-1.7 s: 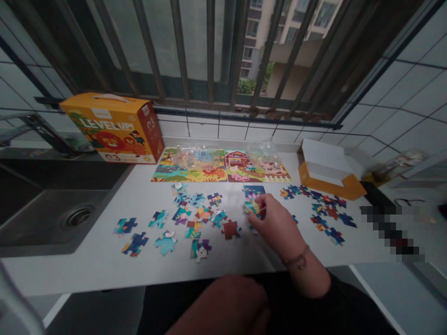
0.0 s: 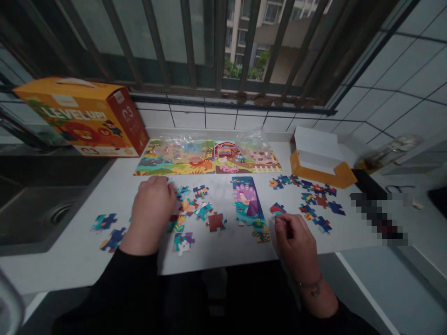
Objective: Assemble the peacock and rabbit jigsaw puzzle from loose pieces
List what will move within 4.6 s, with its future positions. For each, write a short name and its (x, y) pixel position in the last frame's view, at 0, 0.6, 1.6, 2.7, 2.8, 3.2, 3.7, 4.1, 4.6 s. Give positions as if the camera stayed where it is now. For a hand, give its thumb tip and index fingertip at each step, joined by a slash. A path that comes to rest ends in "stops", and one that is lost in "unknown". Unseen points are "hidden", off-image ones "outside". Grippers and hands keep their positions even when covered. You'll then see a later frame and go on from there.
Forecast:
teal edge puzzle piece with white patch: (163, 179) (163, 178) (246, 232) (249, 232) (250, 232) (252, 235) hidden hidden hidden
left hand: (172, 186)/(169, 184) (167, 176)/(162, 177) (240, 227)/(240, 224) (237, 235)/(243, 240) (234, 236)/(242, 240) (238, 239)/(248, 240) (248, 244)/(252, 235) (245, 239)/(257, 234) (249, 237)/(267, 231)
right hand: (279, 221)/(277, 223) (277, 223)/(276, 227) (255, 242)/(254, 242) (258, 237)/(254, 232) (258, 237)/(255, 232) (259, 237)/(254, 231) (258, 237)/(254, 232) (260, 235)/(256, 232) (276, 236)/(270, 232)

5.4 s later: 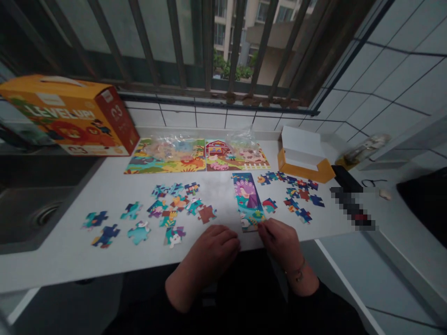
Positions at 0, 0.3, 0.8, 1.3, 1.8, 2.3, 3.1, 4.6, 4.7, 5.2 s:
purple and white rabbit puzzle piece: (175, 235) (175, 235) (175, 235) (175, 235) (175, 235) (178, 235) (192, 240) (191, 238) (192, 239) (232, 226)
left hand: (237, 247)/(239, 249) (221, 245)/(223, 247) (225, 249)/(226, 252) (225, 244)/(228, 249) (227, 250)/(226, 254) (174, 244)/(180, 235) (153, 238)/(149, 226) (190, 243)/(194, 226) (189, 249)/(196, 230) (230, 231)/(235, 222)

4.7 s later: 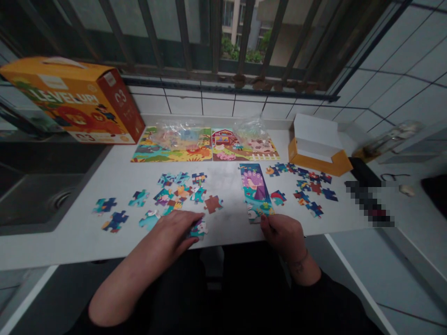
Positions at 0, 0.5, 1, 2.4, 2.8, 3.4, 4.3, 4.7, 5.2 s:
purple and white rabbit puzzle piece: (198, 228) (239, 217) (243, 213) stops
teal puzzle piece with rabbit ears: (198, 195) (198, 195) (198, 195) (201, 194) (198, 199) (189, 205) (196, 225) (190, 212) (199, 196)
light blue puzzle piece with white tip: (149, 220) (149, 220) (149, 220) (149, 220) (149, 220) (149, 220) (149, 220) (141, 229) (169, 239)
left hand: (195, 237)/(202, 219) (236, 221)/(241, 212) (240, 219)/(246, 217) (196, 203)/(202, 190) (199, 207)/(195, 190) (195, 204)/(186, 203) (190, 228)/(194, 227) (150, 234)/(152, 223) (169, 261)/(173, 245)
right hand: (263, 218)/(270, 233) (264, 217)/(270, 232) (263, 216)/(270, 231) (263, 216)/(270, 231) (264, 216)/(270, 232) (261, 216)/(266, 230) (194, 240)/(189, 217) (190, 223)/(187, 204) (179, 231)/(174, 213)

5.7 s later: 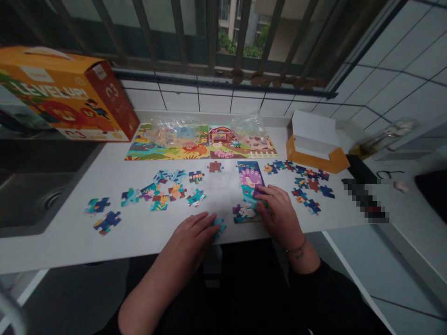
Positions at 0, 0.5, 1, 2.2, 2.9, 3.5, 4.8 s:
light blue puzzle piece with white tip: (219, 226) (219, 220) (223, 209) (221, 205) (221, 200) stops
left hand: (206, 237)/(220, 228) (217, 228)/(224, 212) (221, 216)/(226, 203) (214, 216)/(217, 212) (184, 202)/(186, 192) (173, 205)/(172, 203) (184, 214)/(186, 214)
right hand: (258, 204)/(254, 198) (258, 203)/(255, 201) (258, 202)/(256, 202) (257, 203)/(255, 206) stops

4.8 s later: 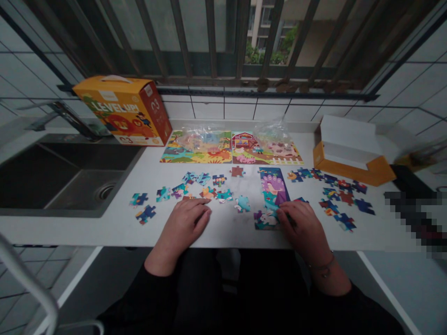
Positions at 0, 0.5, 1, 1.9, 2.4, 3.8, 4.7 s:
teal puzzle piece with rabbit ears: (223, 195) (223, 195) (228, 205) (222, 208) (224, 208) (237, 204) (253, 205)
light blue puzzle piece with white tip: (242, 204) (242, 204) (242, 204) (244, 205) (234, 206) (244, 201) (263, 203)
left hand: (208, 213)/(209, 214) (210, 210)/(214, 203) (222, 217)/(225, 212) (221, 216)/(225, 206) (221, 217)/(225, 206) (237, 208)/(238, 203) (251, 209)/(255, 202)
right hand: (279, 212)/(278, 215) (279, 211)/(277, 215) (279, 210)/(277, 215) (243, 210)/(239, 204) (237, 214)/(235, 211) (280, 212)/(277, 213) (275, 213)/(272, 211)

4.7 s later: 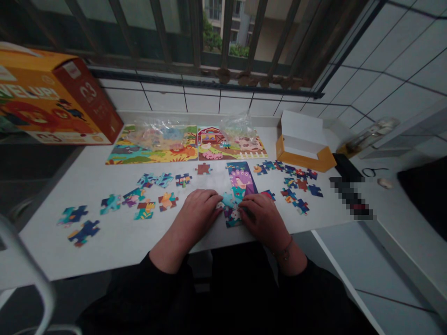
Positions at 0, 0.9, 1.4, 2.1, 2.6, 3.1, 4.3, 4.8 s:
teal puzzle piece with rabbit ears: (219, 205) (219, 201) (216, 204) (210, 204) (205, 204) stops
purple and teal puzzle piece: (133, 197) (133, 197) (133, 197) (133, 197) (133, 197) (133, 197) (200, 220) (208, 221)
left hand: (219, 209)/(223, 200) (220, 209)/(225, 207) (213, 213)/(220, 206) (212, 217)/(217, 206) (207, 215)/(210, 212) (172, 207)/(172, 201) (195, 217)/(190, 217) (202, 220)/(193, 230)
right hand: (241, 210)/(239, 208) (239, 213)/(235, 208) (233, 214)/(229, 209) (241, 208)/(233, 202) (234, 225)/(228, 223) stops

